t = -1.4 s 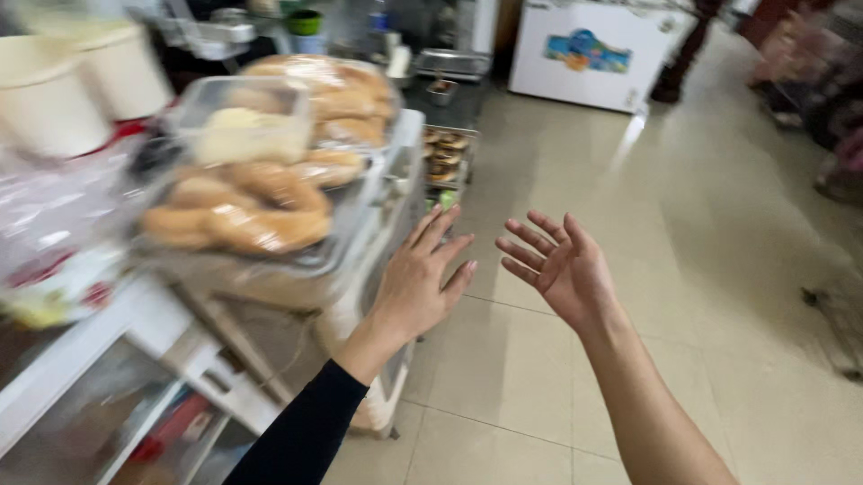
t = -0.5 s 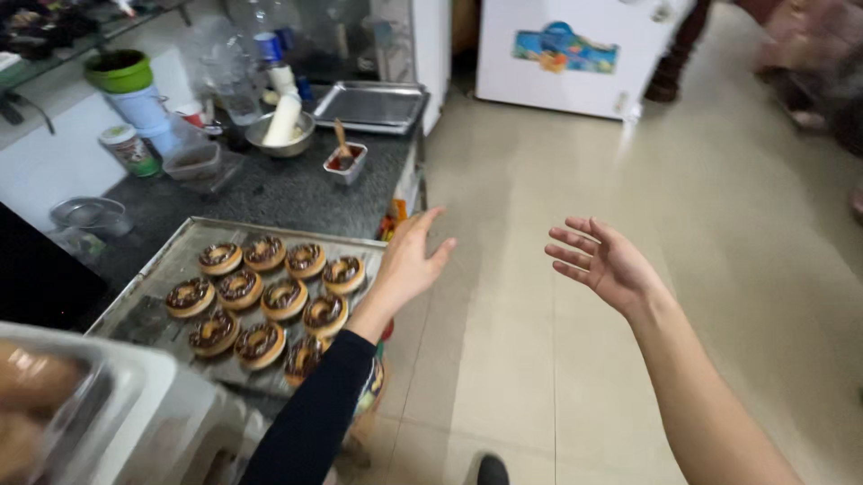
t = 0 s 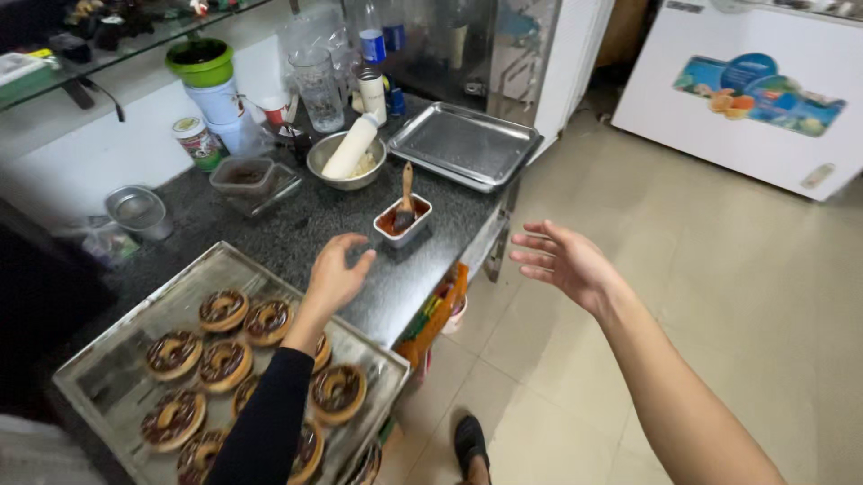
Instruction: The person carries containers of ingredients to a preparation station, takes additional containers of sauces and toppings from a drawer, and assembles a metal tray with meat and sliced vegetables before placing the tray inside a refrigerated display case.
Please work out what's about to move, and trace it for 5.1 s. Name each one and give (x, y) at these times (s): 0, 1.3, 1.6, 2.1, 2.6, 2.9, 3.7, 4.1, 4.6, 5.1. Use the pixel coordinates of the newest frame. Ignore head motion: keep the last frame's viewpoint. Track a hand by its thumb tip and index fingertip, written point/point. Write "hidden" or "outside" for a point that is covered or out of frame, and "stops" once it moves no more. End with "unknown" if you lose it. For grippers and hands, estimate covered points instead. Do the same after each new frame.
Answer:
white sauce container with wooden brush: (403, 220) (407, 223) (398, 230) outside hidden hidden hidden hidden hidden hidden
left hand: (370, 255)/(360, 238) (420, 217)/(396, 169) (424, 225)/(370, 181) outside unknown
right hand: (549, 223)/(526, 229) (413, 149)/(411, 155) (379, 183)/(381, 192) outside unknown

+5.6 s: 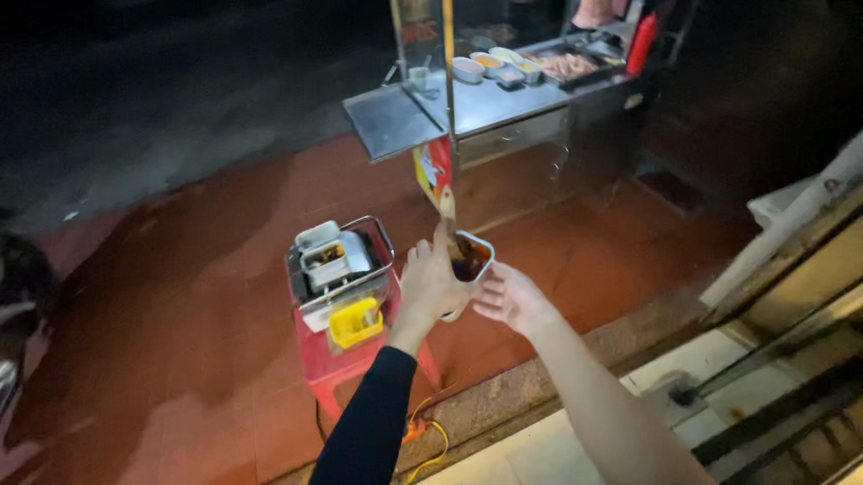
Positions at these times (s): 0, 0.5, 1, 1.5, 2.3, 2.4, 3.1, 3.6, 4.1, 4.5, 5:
white sauce container with wooden brush: (467, 261) (504, 136) (525, 64) (526, 50) (498, 63) (496, 62) (490, 61) (494, 66) (494, 66) hidden hidden
left hand: (477, 287)/(439, 212) (508, 143)/(489, 91) (533, 62)/(516, 28) (535, 46)/(521, 23) (513, 54)/(488, 41) (510, 53)/(486, 40) (505, 47)/(479, 40) (530, 33)/(520, 27) (551, 78)/(536, 72) (609, 158)/(605, 161) (627, 267)/(627, 283)
right hand: (492, 261)/(478, 267) (556, 134)/(549, 140) (572, 53)/(570, 58) (583, 31)/(582, 35) (542, 43)/(541, 51) (534, 51)/(532, 60) (519, 72)/(517, 80) (516, 37)/(511, 48) (514, 55)/(520, 62) (511, 109)/(519, 118) (503, 232)/(508, 237)

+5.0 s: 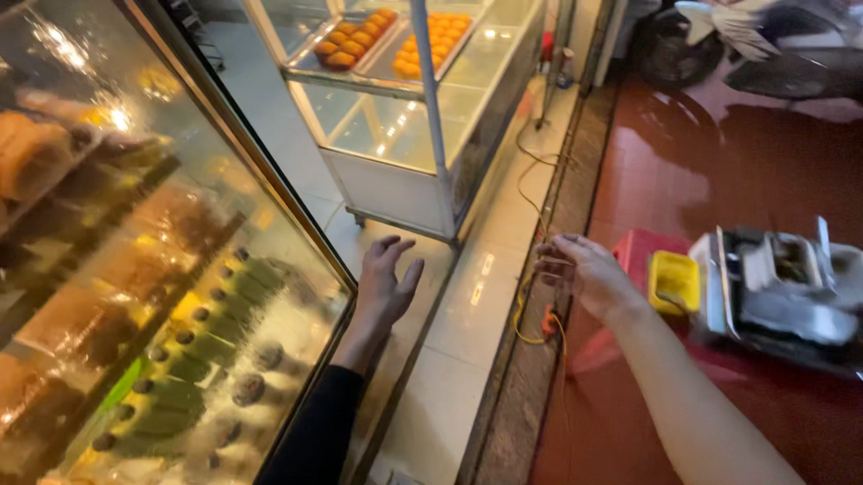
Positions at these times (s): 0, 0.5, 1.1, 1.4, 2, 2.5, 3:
left hand: (421, 262)/(411, 242) (368, 97)/(355, 96) (259, 42)/(251, 49) (195, 64)/(192, 72) (61, 26)/(68, 32) outside outside
right hand: (562, 238)/(554, 244) (431, 84)/(427, 92) (309, 32)/(309, 42) (255, 22)/(256, 30) (102, 8)/(103, 15) outside outside

